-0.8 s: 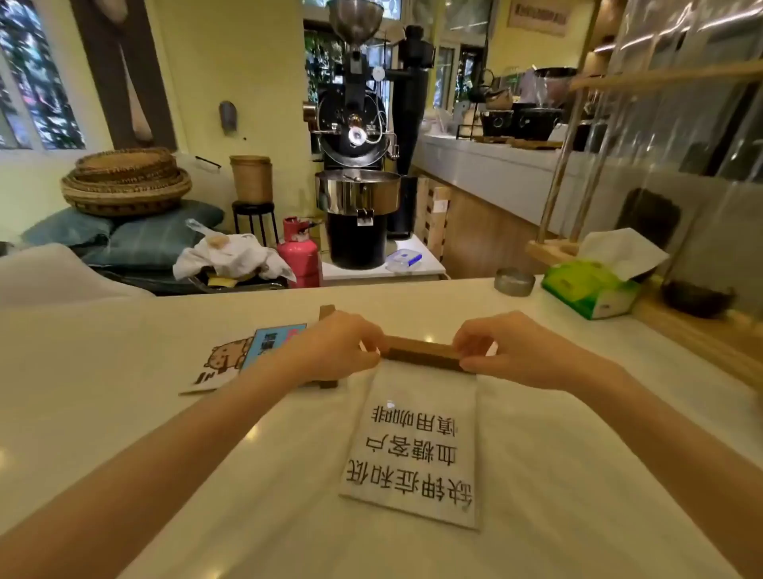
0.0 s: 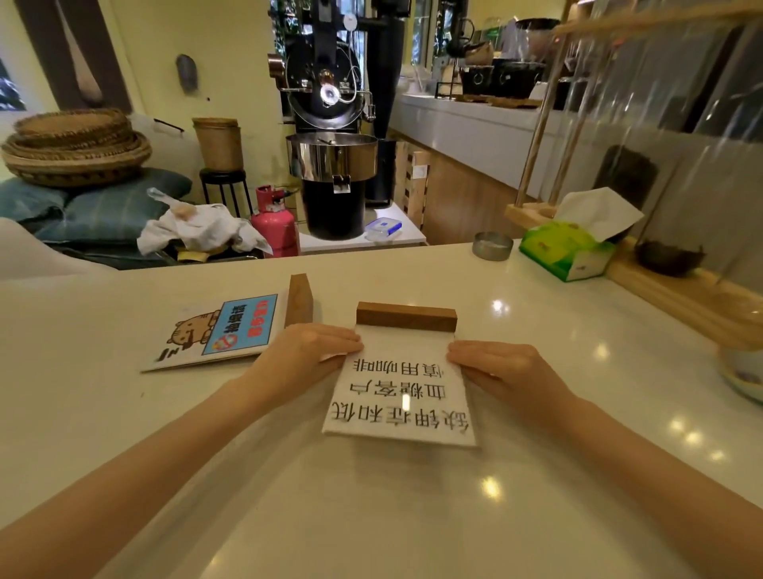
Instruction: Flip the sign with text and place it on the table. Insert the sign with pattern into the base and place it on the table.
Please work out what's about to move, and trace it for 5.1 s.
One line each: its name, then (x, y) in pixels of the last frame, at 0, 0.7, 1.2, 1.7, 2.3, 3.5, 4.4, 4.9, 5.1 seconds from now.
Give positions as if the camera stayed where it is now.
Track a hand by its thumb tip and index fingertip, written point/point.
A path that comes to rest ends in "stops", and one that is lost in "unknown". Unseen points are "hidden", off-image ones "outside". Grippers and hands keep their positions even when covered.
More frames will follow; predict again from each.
white text sign with wooden base: (402, 375) (410, 261) stops
cartoon picture sign with wooden base: (232, 327) (232, 327) (232, 327) (232, 327) (226, 323) (265, 279) (302, 268) (298, 273) (299, 274)
left hand: (350, 365)/(362, 345) (367, 276)/(370, 267) (361, 276)/(359, 260) (237, 325)/(236, 305) (193, 366)/(186, 330) (271, 253)/(274, 227) (317, 266)/(304, 193) (280, 295)/(273, 265) (280, 284)/(279, 261)
right hand: (455, 372)/(447, 360) (451, 282)/(450, 271) (444, 305)/(456, 315) (320, 311)/(311, 308) (267, 375)/(252, 347) (288, 293)/(287, 286) (322, 319)/(327, 294) (450, 291)/(461, 278) (435, 301)/(440, 284)

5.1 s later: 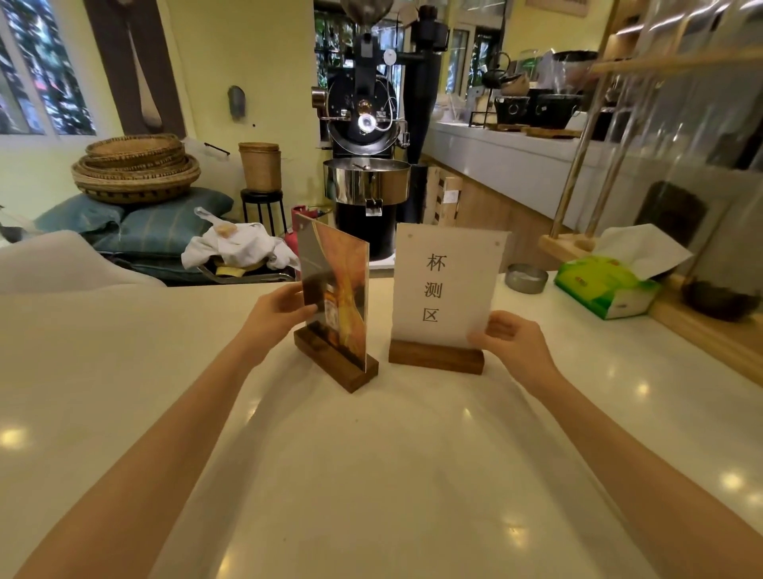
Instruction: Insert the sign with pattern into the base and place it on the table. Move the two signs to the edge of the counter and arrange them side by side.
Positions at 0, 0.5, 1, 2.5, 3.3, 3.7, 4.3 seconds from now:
white text sign with wooden base: (445, 297) (475, 302) (582, 310) outside outside stops
cartoon picture sign with wooden base: (335, 302) (359, 300) (466, 305) (731, 295) (728, 299) stops
left hand: (316, 310)/(315, 288) (329, 320)/(323, 314) (454, 342)/(449, 346) (735, 344)/(703, 323) (714, 371)/(687, 339) (719, 389)/(688, 341) (722, 385)/(692, 337)
right hand: (468, 335)/(473, 318) (496, 343)/(502, 333) (592, 356)/(607, 355) (754, 345)/(756, 350) (739, 325)/(732, 325) (743, 330)/(734, 326) (743, 331)/(735, 328)

